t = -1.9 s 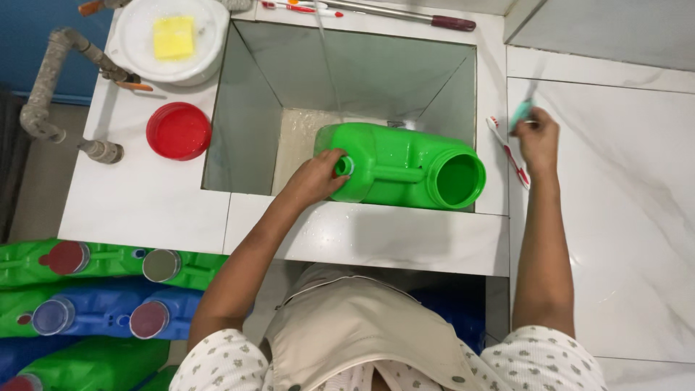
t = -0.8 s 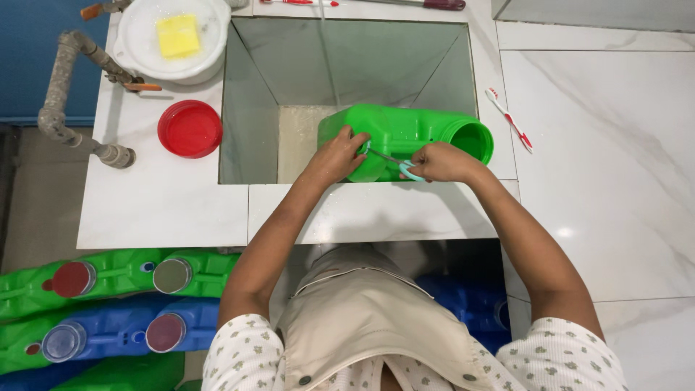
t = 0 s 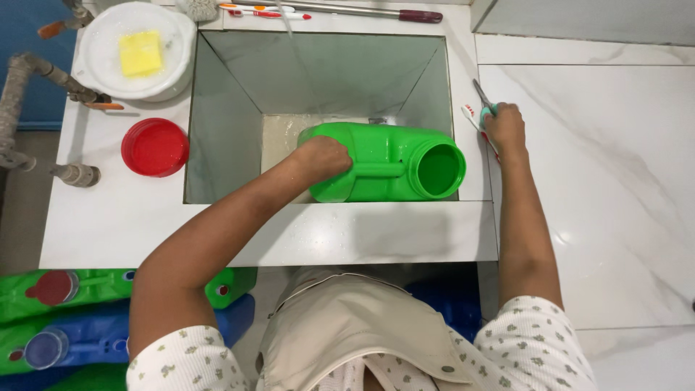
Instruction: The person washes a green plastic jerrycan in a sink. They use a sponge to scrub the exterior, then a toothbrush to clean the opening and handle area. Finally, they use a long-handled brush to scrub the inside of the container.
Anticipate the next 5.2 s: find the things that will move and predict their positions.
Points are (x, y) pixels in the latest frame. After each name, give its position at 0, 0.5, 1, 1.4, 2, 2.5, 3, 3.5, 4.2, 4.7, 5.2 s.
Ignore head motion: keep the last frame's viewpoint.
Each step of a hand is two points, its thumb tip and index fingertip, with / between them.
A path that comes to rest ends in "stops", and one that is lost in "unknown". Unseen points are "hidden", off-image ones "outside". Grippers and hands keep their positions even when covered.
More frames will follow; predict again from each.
green plastic jerrycan: (382, 162) (389, 167) (390, 165) (384, 162) (375, 156) (375, 155) (368, 156) (380, 154) (373, 159) stops
red and white toothbrush: (477, 124) (485, 129) (348, 151) (327, 153) (339, 145) (313, 178) (347, 161) (323, 151) (347, 179) (325, 182) (343, 173)
small dark red screw cap: hidden hidden hidden hidden hidden hidden hidden (317, 122) (323, 128) (323, 135) (318, 138)
left hand: (330, 165)/(328, 168) (329, 164)/(325, 166) (333, 166)/(333, 163) (332, 160)/(334, 155) (332, 152)/(333, 146) (330, 154)/(327, 149) (259, 156)/(261, 142) (319, 127)/(321, 117) (322, 137)/(323, 127) (322, 142)/(321, 136) (319, 142)/(319, 135)
right hand: (488, 114)/(498, 111) (483, 138)/(491, 133) (344, 171)/(344, 170) (344, 168)/(351, 171) (345, 158)/(346, 162) (326, 178)/(332, 170) (378, 182)/(375, 171) (361, 179)/(348, 158) (385, 197)/(368, 179) (360, 185)/(345, 176) (388, 170)/(357, 169)

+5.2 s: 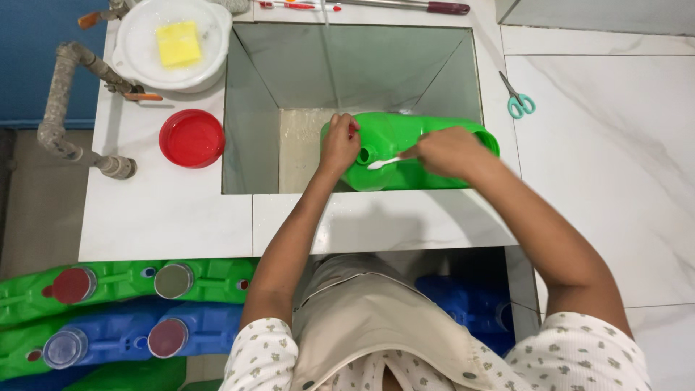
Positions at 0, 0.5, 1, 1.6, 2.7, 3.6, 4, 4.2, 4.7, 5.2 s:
green plastic jerrycan: (406, 149) (418, 148) (406, 145) (381, 113) (349, 98) (343, 105) (359, 98) (359, 98) (377, 101) (383, 105)
red and white toothbrush: (392, 161) (383, 144) (449, 113) (525, 123) stops
small dark red screw cap: (353, 129) (347, 128) hidden hidden hidden hidden hidden hidden (299, 63) hidden
left hand: (354, 133)/(354, 127) (349, 130)/(350, 124) (429, 159)/(427, 146) (411, 83)/(415, 70) (331, 33)/(324, 29) (304, 35)/(294, 37) (320, 24)/(314, 18) (319, 28)/(312, 20) (304, 68)/(299, 60) (322, 92)/(311, 94)
right hand: (432, 158)/(399, 158) (414, 159)/(396, 147) (476, 140)/(460, 116) (391, 29)/(382, 25) outside outside outside outside (367, 80)/(364, 59) (371, 89)/(371, 67)

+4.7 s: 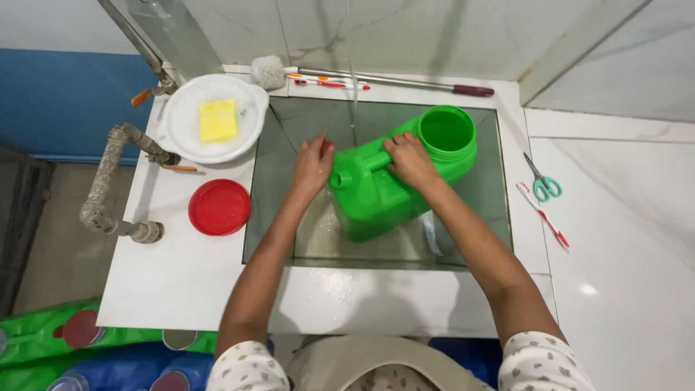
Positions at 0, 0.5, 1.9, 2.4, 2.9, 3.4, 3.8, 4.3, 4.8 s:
green plastic jerrycan: (397, 177) (403, 182) (399, 185) (399, 185) (401, 184) (382, 192) (358, 175) (373, 173) (364, 184)
small dark red screw cap: (327, 144) hidden hidden (336, 181) (342, 180) (317, 213) (308, 185) (297, 151) (288, 219)
yellow sponge: (218, 121) (218, 121) (218, 121) (218, 121) (218, 121) (218, 121) (218, 121) (218, 121) (206, 108)
left hand: (331, 149)/(327, 141) (346, 172)/(336, 171) (334, 193)/(336, 177) (335, 170)/(321, 152) (346, 189)/(338, 171) (384, 185)/(365, 163) (326, 155)/(315, 151) (364, 139)/(343, 132) (342, 185)/(329, 178)
right hand: (390, 164)/(389, 146) (393, 172)/(395, 154) (386, 175)/(385, 160) (390, 176)/(390, 161) (393, 175)/(393, 159) (370, 117)/(370, 108) (357, 80)/(353, 84) (351, 83)/(349, 88) (207, 133)/(201, 101)

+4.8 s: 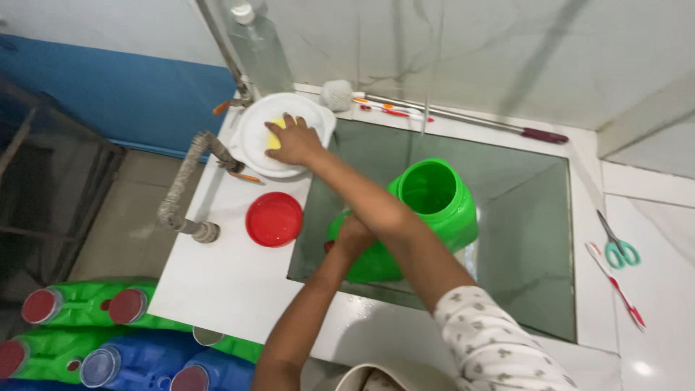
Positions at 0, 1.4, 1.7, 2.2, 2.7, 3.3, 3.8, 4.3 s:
green plastic jerrycan: (407, 223) (404, 219) (404, 219) (410, 212) (411, 213) (466, 233) (477, 250) (470, 243)
small dark red screw cap: (329, 247) hidden hidden hidden hidden (400, 210) (413, 224) (404, 216)
yellow sponge: (276, 134) (289, 144) stops
long-handled scrub brush: (445, 114) (445, 114) (445, 114) (448, 118) (530, 69) (659, 256) (630, 297) (607, 279)
left hand: (388, 223)/(376, 213) (396, 193)/(378, 192) (402, 190)/(384, 193) (402, 184)/(382, 186) (400, 185)/(380, 186) (479, 230)/(463, 214) (491, 257)/(476, 238) (480, 246)/(465, 227)
right hand: (271, 156)/(271, 125) (400, 126)/(397, 128) (417, 131)/(416, 136) (483, 131)/(498, 121) (595, 116)/(603, 105) (660, 248)/(657, 232) (656, 252)/(639, 265) (639, 264)/(583, 256)

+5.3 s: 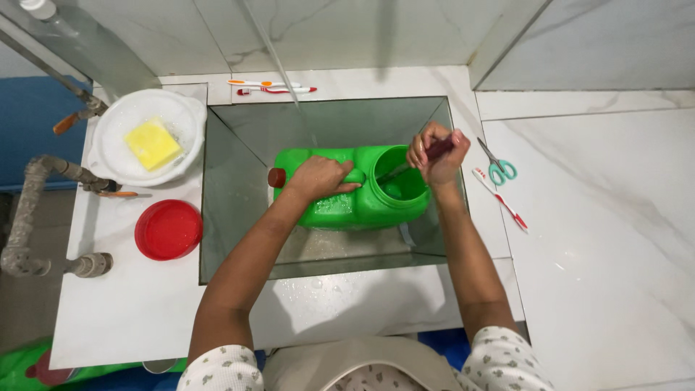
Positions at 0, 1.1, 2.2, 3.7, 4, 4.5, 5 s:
green plastic jerrycan: (352, 188) (340, 177) (356, 183) (304, 189) (307, 181) (309, 180) (254, 155)
small dark red screw cap: (277, 177) (264, 172) (296, 180) hidden (225, 209) (234, 207) (247, 204)
long-handled scrub brush: (415, 162) (408, 153) (477, 130) (508, 154) stops
left hand: (357, 185)/(337, 171) (345, 178)/(325, 166) (372, 165)/(354, 157) (272, 171)/(259, 180) (275, 156)/(259, 156) (302, 151)/(291, 146) (231, 208)/(252, 211)
right hand: (465, 121)/(433, 139) (436, 129)/(433, 145) (599, 61)/(588, 84) (277, 92)/(279, 96) (281, 83)/(277, 92) (300, 151)/(280, 118) (234, 109)/(213, 64)

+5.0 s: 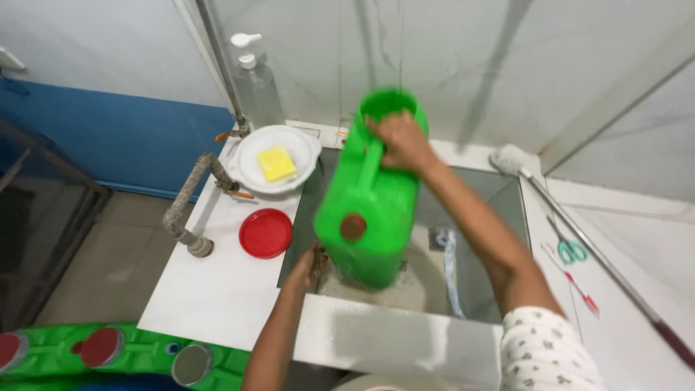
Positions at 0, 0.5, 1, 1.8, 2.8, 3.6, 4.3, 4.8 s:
green plastic jerrycan: (371, 190) (318, 167) (319, 161) (381, 187) (415, 208) (374, 226) (398, 216) (381, 222)
small dark red screw cap: (353, 227) (296, 43) (312, 46) (506, 138) (505, 184) (336, 263) (346, 170) (348, 191)
left hand: (314, 236)/(326, 245) (225, 251)/(249, 246) (229, 260)/(249, 251) (267, 204)/(256, 188) (359, 164)/(340, 152) (353, 211)/(342, 206) (397, 188)/(389, 168) (367, 198)/(350, 198)
right hand: (368, 153)/(368, 120) (364, 70)/(372, 56) (363, 77)/(378, 74) (451, 160)/(455, 146) (481, 195)/(493, 186) (385, 145)/(382, 149) (385, 139)/(380, 145) (399, 153)/(397, 154)

